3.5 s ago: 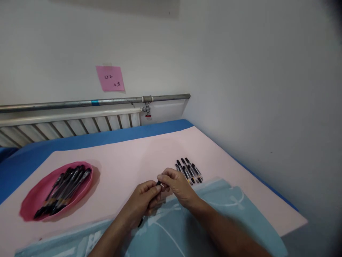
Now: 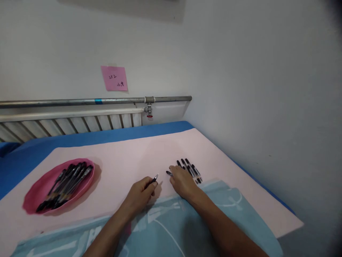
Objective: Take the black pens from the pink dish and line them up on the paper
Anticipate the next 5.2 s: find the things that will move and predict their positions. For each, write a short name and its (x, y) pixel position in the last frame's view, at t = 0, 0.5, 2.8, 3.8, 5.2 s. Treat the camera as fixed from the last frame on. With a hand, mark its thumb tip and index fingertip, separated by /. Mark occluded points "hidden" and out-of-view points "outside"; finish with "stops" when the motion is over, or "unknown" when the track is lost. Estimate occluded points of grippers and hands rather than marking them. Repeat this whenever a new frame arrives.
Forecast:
black gel pen: (152, 181) (154, 183) (88, 168) hidden hidden
left hand: (157, 181)/(156, 190) (157, 183)/(156, 191) (96, 164)/(96, 161) (148, 173)/(149, 178) (152, 176)/(150, 183)
right hand: (174, 176)/(169, 170) (165, 169)/(164, 164) (182, 167)/(180, 168) (170, 172)/(168, 171) (179, 173)/(177, 173)

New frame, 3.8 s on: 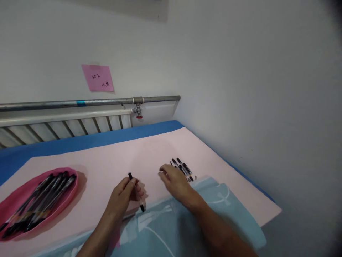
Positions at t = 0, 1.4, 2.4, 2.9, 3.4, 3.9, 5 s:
clear pen barrel with black ends: (137, 193) (136, 197) (146, 190) (146, 189) (146, 190) (138, 182) (146, 186)
thin black ink refill: hidden (164, 178) (162, 167) (164, 165) (164, 166) (142, 173) (150, 180)
left hand: (137, 178)/(139, 182) (141, 180)/(139, 188) (149, 192)/(155, 186) (148, 191)/(154, 186) (148, 192)/(155, 188) (140, 181)/(144, 178) (146, 186)/(150, 184)
right hand: (161, 174)/(159, 173) (169, 173)/(168, 174) (158, 172)/(159, 172) (161, 169)/(161, 170) (160, 172)/(159, 172) unknown

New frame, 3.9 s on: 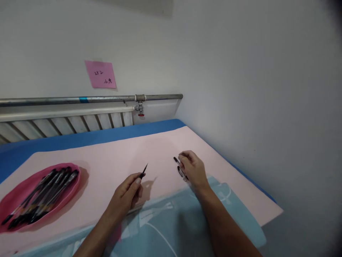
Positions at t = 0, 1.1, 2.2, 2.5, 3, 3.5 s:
clear pen barrel with black ends: (139, 178) (147, 183) (149, 187) stops
thin black ink refill: (144, 170) (151, 177) hidden hidden hidden hidden
small silver pen tip: hidden (164, 172) (154, 179) stops
left hand: (142, 178)/(145, 175) (148, 183)/(152, 181) (152, 185)/(153, 193) stops

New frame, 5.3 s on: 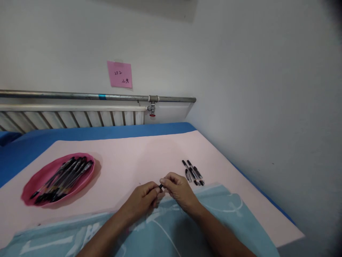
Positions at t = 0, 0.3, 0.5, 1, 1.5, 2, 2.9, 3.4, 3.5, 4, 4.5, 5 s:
clear pen barrel with black ends: (159, 188) (156, 184) (156, 185) (157, 185) (158, 186) (154, 189) (75, 161) (67, 165) (70, 165) hidden hidden hidden
clear pen barrel with black ends: hidden hidden hidden hidden (185, 173) (185, 173) (183, 173) (167, 176) (169, 175) (152, 182) (149, 187) (150, 190)
clear and black pen cap: (188, 175) (188, 175) (187, 173) (177, 174) (166, 176) (160, 187) (81, 154) hidden hidden hidden hidden hidden
thin black ink refill: hidden hidden hidden hidden hidden (192, 172) (192, 172) (192, 172) (192, 172) (192, 172) (185, 172) (181, 172)
left hand: (160, 187)/(160, 197) (158, 184)/(160, 190) (158, 184)/(160, 191) (159, 184)/(160, 192) (161, 186)/(160, 195) (159, 190)/(163, 192) (77, 164)/(76, 159) (83, 168)/(82, 169) (81, 167)/(81, 167) (153, 177)/(157, 179) (150, 175)/(151, 181) (153, 178)/(153, 184)
right hand: (161, 179)/(163, 186) (187, 162)/(185, 164) (190, 170)/(188, 171) (180, 179)/(174, 167) (165, 176)/(166, 171) (160, 183)/(162, 189) (187, 177)/(183, 173) (175, 182)/(168, 175) (174, 180)/(168, 174) (157, 190)/(152, 186) (186, 172)/(185, 167) (185, 172)/(182, 167)

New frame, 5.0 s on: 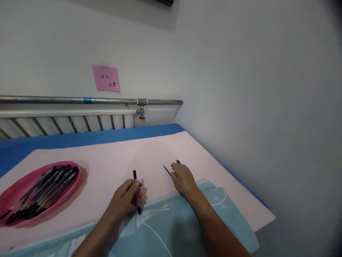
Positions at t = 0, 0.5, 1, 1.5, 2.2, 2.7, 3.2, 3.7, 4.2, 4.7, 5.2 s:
clear pen barrel with black ends: (137, 192) (137, 196) (139, 186) (143, 189) (143, 189) (139, 181) (138, 181) (138, 183) (136, 183) (133, 179) (137, 180)
thin black ink refill: (169, 172) (160, 181) (163, 171) (163, 170) (160, 174) (146, 173) (143, 173) (141, 174) (134, 177) (136, 173) (137, 169)
small silver pen tip: hidden hidden hidden hidden hidden hidden hidden hidden (144, 169) (139, 169) (150, 164)
left hand: (141, 180)/(142, 187) (144, 184)/(145, 186) (144, 187)/(148, 183) (147, 192)/(152, 190) (145, 192)/(150, 188) (141, 183)/(144, 177) (141, 182)/(144, 178) (140, 183)/(144, 179) (140, 182)/(147, 179) (136, 178)/(144, 178) (140, 181)/(147, 180)
right hand: (174, 172)/(171, 167) (167, 183)/(163, 179) (163, 173)/(163, 172) (168, 168)/(169, 167) (164, 174)/(163, 172) (177, 165)/(175, 166) (189, 174)/(186, 175) (188, 181)/(185, 181) (146, 166)/(143, 166) (141, 166)/(139, 166) (152, 163)/(149, 162)

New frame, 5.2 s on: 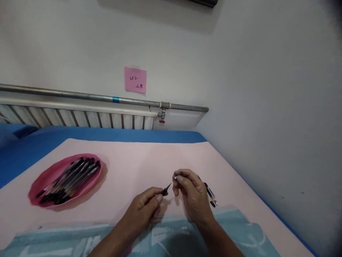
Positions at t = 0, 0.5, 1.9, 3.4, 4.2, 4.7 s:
clear pen barrel with black ends: (161, 194) (161, 194) (159, 196) (159, 195) (154, 198) (156, 199)
small silver pen tip: (175, 178) (167, 187) (166, 188) (165, 190) (166, 188) (167, 191)
left hand: (163, 194)/(168, 194) (162, 194)/(167, 195) (161, 192)/(166, 198) (164, 196)/(165, 198) (163, 198)/(163, 198) (164, 200)/(165, 202)
right hand: (177, 177)/(174, 174) (169, 185)/(166, 183) (165, 188)/(163, 188) (166, 187)/(166, 191) (189, 179)/(187, 181) (199, 193)/(196, 192)

